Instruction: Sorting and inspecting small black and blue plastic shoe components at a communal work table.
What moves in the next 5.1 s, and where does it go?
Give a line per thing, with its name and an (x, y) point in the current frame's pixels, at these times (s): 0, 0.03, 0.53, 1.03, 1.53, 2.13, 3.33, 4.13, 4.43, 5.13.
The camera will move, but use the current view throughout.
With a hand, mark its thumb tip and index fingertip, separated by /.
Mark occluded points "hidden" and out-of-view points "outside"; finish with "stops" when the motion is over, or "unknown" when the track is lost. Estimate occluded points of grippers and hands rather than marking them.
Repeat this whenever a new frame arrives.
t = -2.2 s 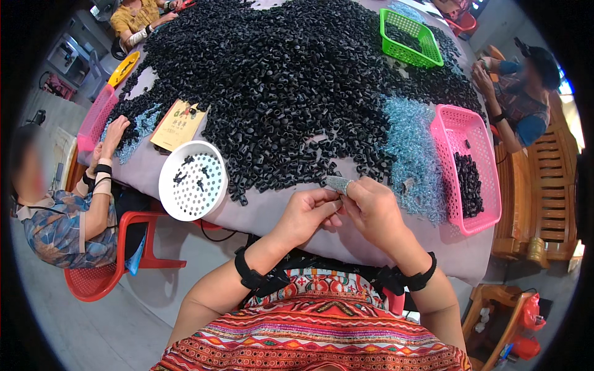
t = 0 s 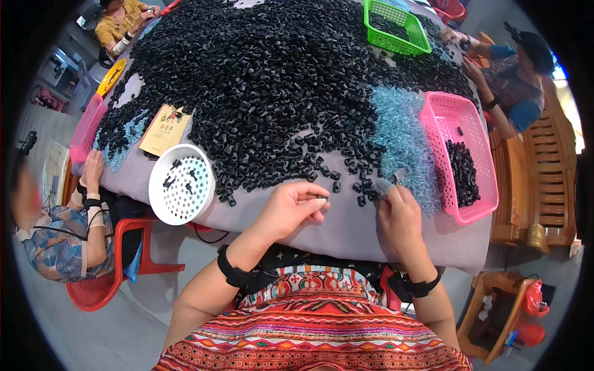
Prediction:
small black plastic piece: (324, 198) (325, 199) (340, 215) (336, 231) (338, 238) (313, 196) (326, 192) hidden hidden hidden
left hand: (320, 199)/(324, 193) (321, 200)/(327, 195) (337, 215)/(345, 212) (333, 231)/(342, 230) (335, 240)/(346, 238) (310, 200)/(317, 191) (321, 192)/(330, 193) (328, 194)/(337, 205) (333, 194)/(339, 200) (325, 194)/(327, 186)
right hand: (385, 201)/(384, 190) (386, 202)/(384, 189) (351, 216)/(356, 210) (338, 235)/(343, 215) (338, 231)/(329, 215) (324, 161)/(320, 146) (331, 185)/(328, 175) (328, 202)/(340, 196) (388, 186)/(400, 167) (391, 204)/(389, 195)

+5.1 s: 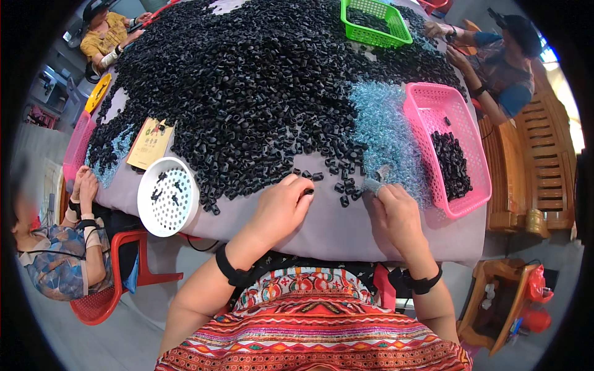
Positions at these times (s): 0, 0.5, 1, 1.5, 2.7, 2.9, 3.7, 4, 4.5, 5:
small black plastic piece: (308, 192) (317, 208) (324, 220) (318, 230) (291, 201) (294, 200) (302, 187) (302, 192) (313, 196) (317, 208)
left hand: (308, 197)/(311, 188) (319, 214)/(323, 204) (324, 226)/(328, 216) (316, 238)/(325, 231) (291, 209)/(296, 199) (295, 207)/(300, 197) (304, 195)/(310, 192) (299, 195)/(305, 190) (314, 201)/(323, 204) (319, 210)/(320, 220)
right hand: (378, 202)/(375, 193) (379, 201)/(376, 191) (336, 219)/(328, 201) (322, 237)/(314, 214) (302, 167)/(294, 154) (310, 165)/(297, 149) (305, 183)/(303, 165) (311, 192)/(306, 173) (310, 209)/(322, 196) (315, 218)/(325, 208)

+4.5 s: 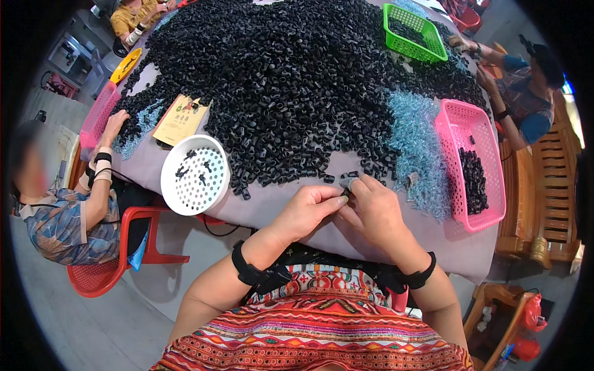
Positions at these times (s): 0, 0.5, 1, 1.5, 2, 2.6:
small black plastic piece: (345, 194) (347, 206) hidden hidden hidden hidden
small black plastic piece: hidden hidden hidden hidden (344, 191) (348, 204)
left hand: (347, 198)/(355, 202) (348, 208)/(347, 219) (352, 216)/(348, 223) (341, 186)/(346, 176) (343, 197)/(340, 200) (347, 210)/(351, 204)
right hand: (341, 206)/(354, 195) (343, 215)/(355, 207) (354, 222)/(365, 211) (473, 182)/(483, 166) (396, 202)/(396, 195) (395, 197)/(397, 192)

